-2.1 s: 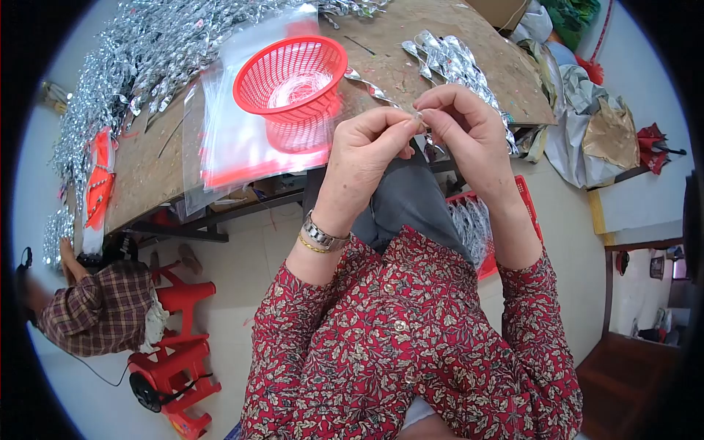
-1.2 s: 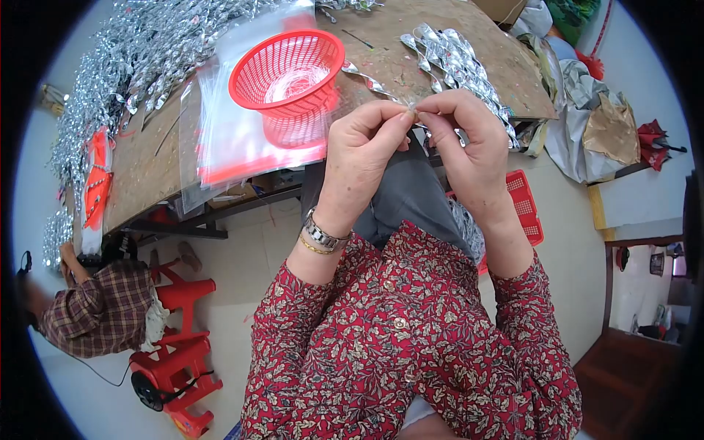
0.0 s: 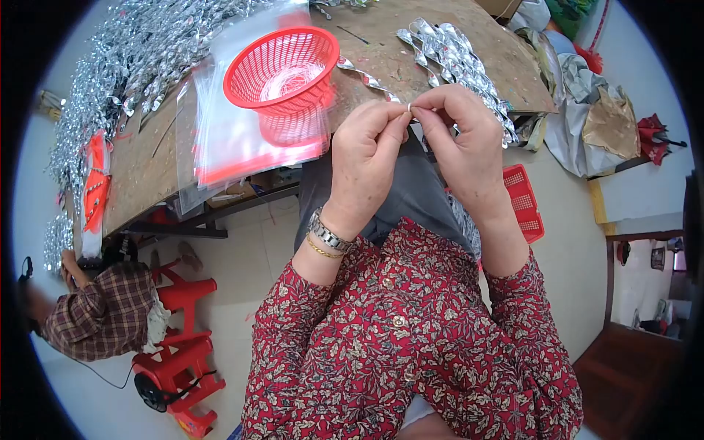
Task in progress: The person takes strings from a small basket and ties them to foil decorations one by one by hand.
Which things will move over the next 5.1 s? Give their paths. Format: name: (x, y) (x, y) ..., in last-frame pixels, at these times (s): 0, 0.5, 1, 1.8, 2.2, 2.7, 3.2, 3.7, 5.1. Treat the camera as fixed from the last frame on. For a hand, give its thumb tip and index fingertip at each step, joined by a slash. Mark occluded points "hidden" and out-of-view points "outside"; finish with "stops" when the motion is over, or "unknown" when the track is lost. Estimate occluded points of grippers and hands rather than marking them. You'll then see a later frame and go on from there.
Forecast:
thin pale string: (409, 107) (408, 108) (408, 108) (426, 111) (438, 104) (449, 93) (460, 74) (441, 75) (431, 79)
left hand: (404, 119)/(407, 116) (399, 116)/(407, 115) (399, 113)/(408, 114) (405, 120)/(414, 123) (395, 119)/(404, 127) (429, 111)/(437, 112) (414, 120)/(423, 125) (421, 94)/(433, 98) (398, 108)/(409, 112)
right hand: (426, 109)/(426, 105) (422, 110)/(420, 109) (418, 109)/(413, 109) (444, 91)/(439, 95) (496, 69)/(491, 75) (471, 55)/(467, 68) (506, 28)/(502, 33) (451, 41)/(451, 50) (480, 55)/(471, 55)

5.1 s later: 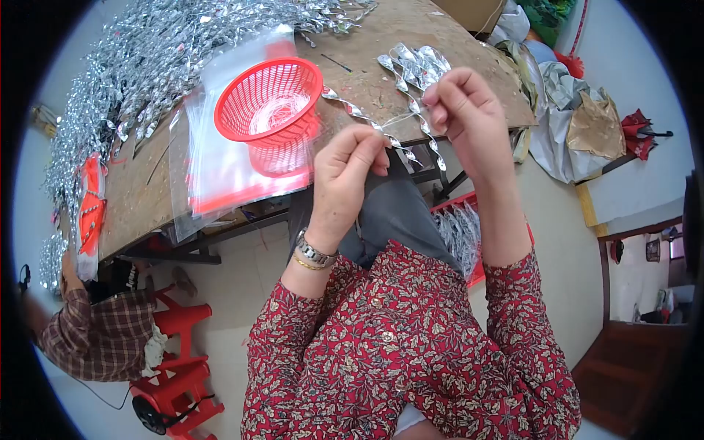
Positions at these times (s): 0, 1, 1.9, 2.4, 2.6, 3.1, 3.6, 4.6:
thin pale string: (400, 118) (398, 90) (380, 91) stops
left hand: (376, 140)/(387, 143) (355, 130)/(368, 121) (396, 197)/(427, 171) (405, 209)/(419, 203) (403, 216)/(416, 211) (395, 220)/(406, 214) (390, 220)/(400, 213) (388, 223)/(396, 216)
right hand: (451, 83)/(443, 84) (432, 114)/(438, 125) (406, 73)/(407, 68) (477, 156)/(458, 125) (478, 151)/(464, 113) (488, 167)/(486, 113) (500, 198)/(510, 128) (496, 208)/(517, 86)

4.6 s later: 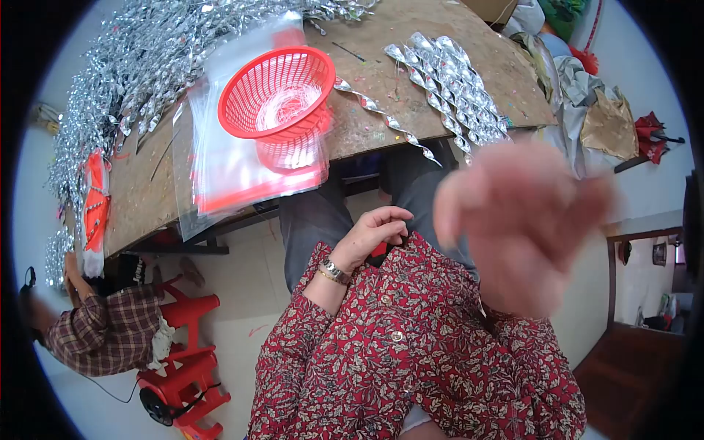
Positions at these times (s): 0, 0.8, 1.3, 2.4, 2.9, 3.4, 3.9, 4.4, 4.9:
left hand: (403, 224)/(411, 216) (395, 226)/(403, 220) (398, 233)/(404, 227) (387, 224)/(394, 223) (390, 225)/(398, 226) (380, 219)/(386, 216) (376, 216)/(381, 213) (379, 210)/(383, 209) (376, 209)/(381, 209)
right hand: (533, 242)/(576, 112) (478, 184)/(450, 177) (473, 307)/(476, 298) (411, 395)/(411, 394) (365, 293)/(376, 281) (414, 225)/(427, 227) (425, 216)/(431, 201) (423, 221)/(429, 206) (411, 141)/(412, 123)

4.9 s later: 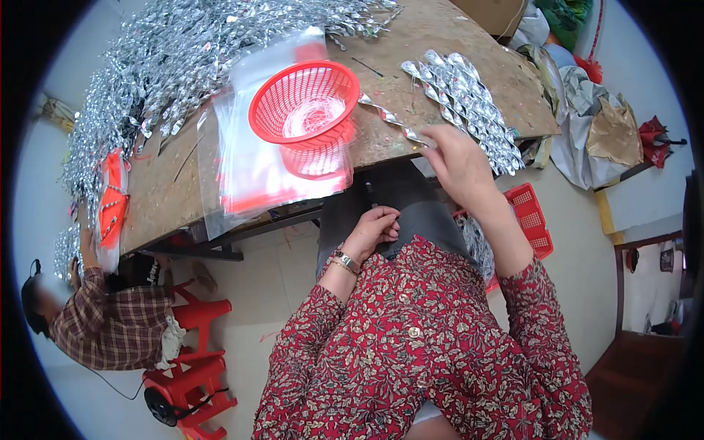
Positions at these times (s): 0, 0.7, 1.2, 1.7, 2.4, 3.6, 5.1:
twisted silver foil decoration: (399, 125) (398, 110) (344, 163) (313, 187) (321, 195) (314, 176) (340, 174)
left hand: (393, 214)/(398, 215) (391, 201)/(400, 196) (331, 156)/(335, 132) (290, 163)/(303, 154) (306, 168)/(315, 166) (288, 135)/(290, 120) (351, 147)/(352, 151)
right hand: (428, 150)/(429, 134) (414, 125)/(419, 126) (398, 194)/(398, 189) (342, 119)/(339, 112) (320, 126)/(317, 120) (295, 102)/(303, 101) (397, 138)/(381, 114)

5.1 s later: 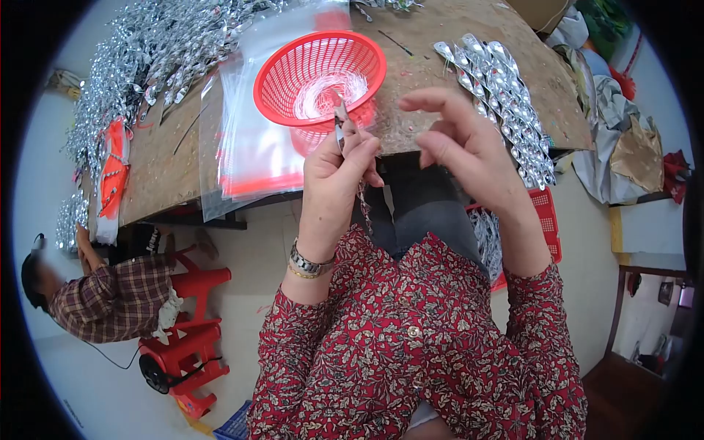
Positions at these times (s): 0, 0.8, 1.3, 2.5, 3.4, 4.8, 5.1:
twisted silver foil decoration: (353, 165) (377, 164) (387, 161) (394, 163) (417, 159) (397, 184) (391, 182)
thin pale string: hidden (418, 161) (431, 146) (421, 143) (423, 136) (418, 160) (415, 159)
left hand: (369, 142)/(370, 147) (391, 161)/(392, 169) (374, 150)/(401, 147) (391, 163)/(403, 155) (414, 173)/(417, 159) (386, 150)/(390, 148) (352, 140)/(362, 137)
right hand: (427, 139)/(410, 106) (435, 150)/(438, 148) (446, 149)/(447, 148) (433, 152)/(437, 152) (440, 139)/(437, 135) (440, 165)/(430, 149) (449, 174)/(438, 158)

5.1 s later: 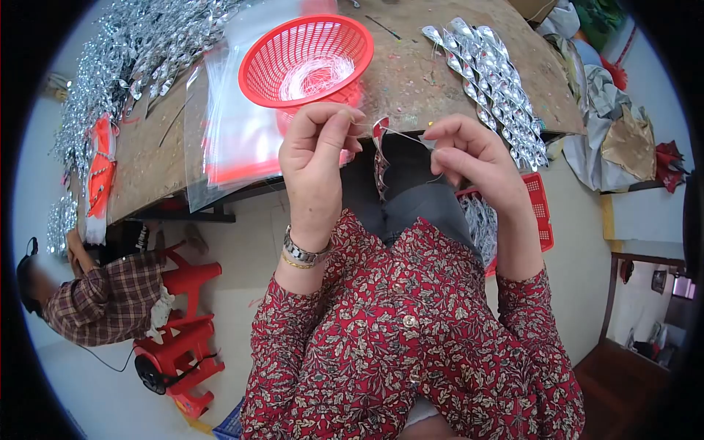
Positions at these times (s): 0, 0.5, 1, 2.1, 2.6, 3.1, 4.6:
twisted silver foil decoration: (381, 159) (375, 158) (373, 155) (371, 145) (371, 144) (374, 156) (371, 157)
thin pale string: (405, 135) (411, 126) (434, 132) (384, 95) (389, 95) (380, 90) (379, 102)
left hand: (339, 116)/(350, 113) (315, 99)/(328, 98) (314, 84)/(323, 83) (311, 78)/(319, 79) (325, 79)/(333, 78) (365, 90)/(364, 70) (367, 104)/(374, 100)
right hand: (440, 152)/(429, 136) (475, 137)/(462, 124) (455, 98)/(444, 87) (433, 96)/(418, 76) (417, 82)/(412, 77) (398, 95)/(390, 87) (383, 117)/(367, 87)

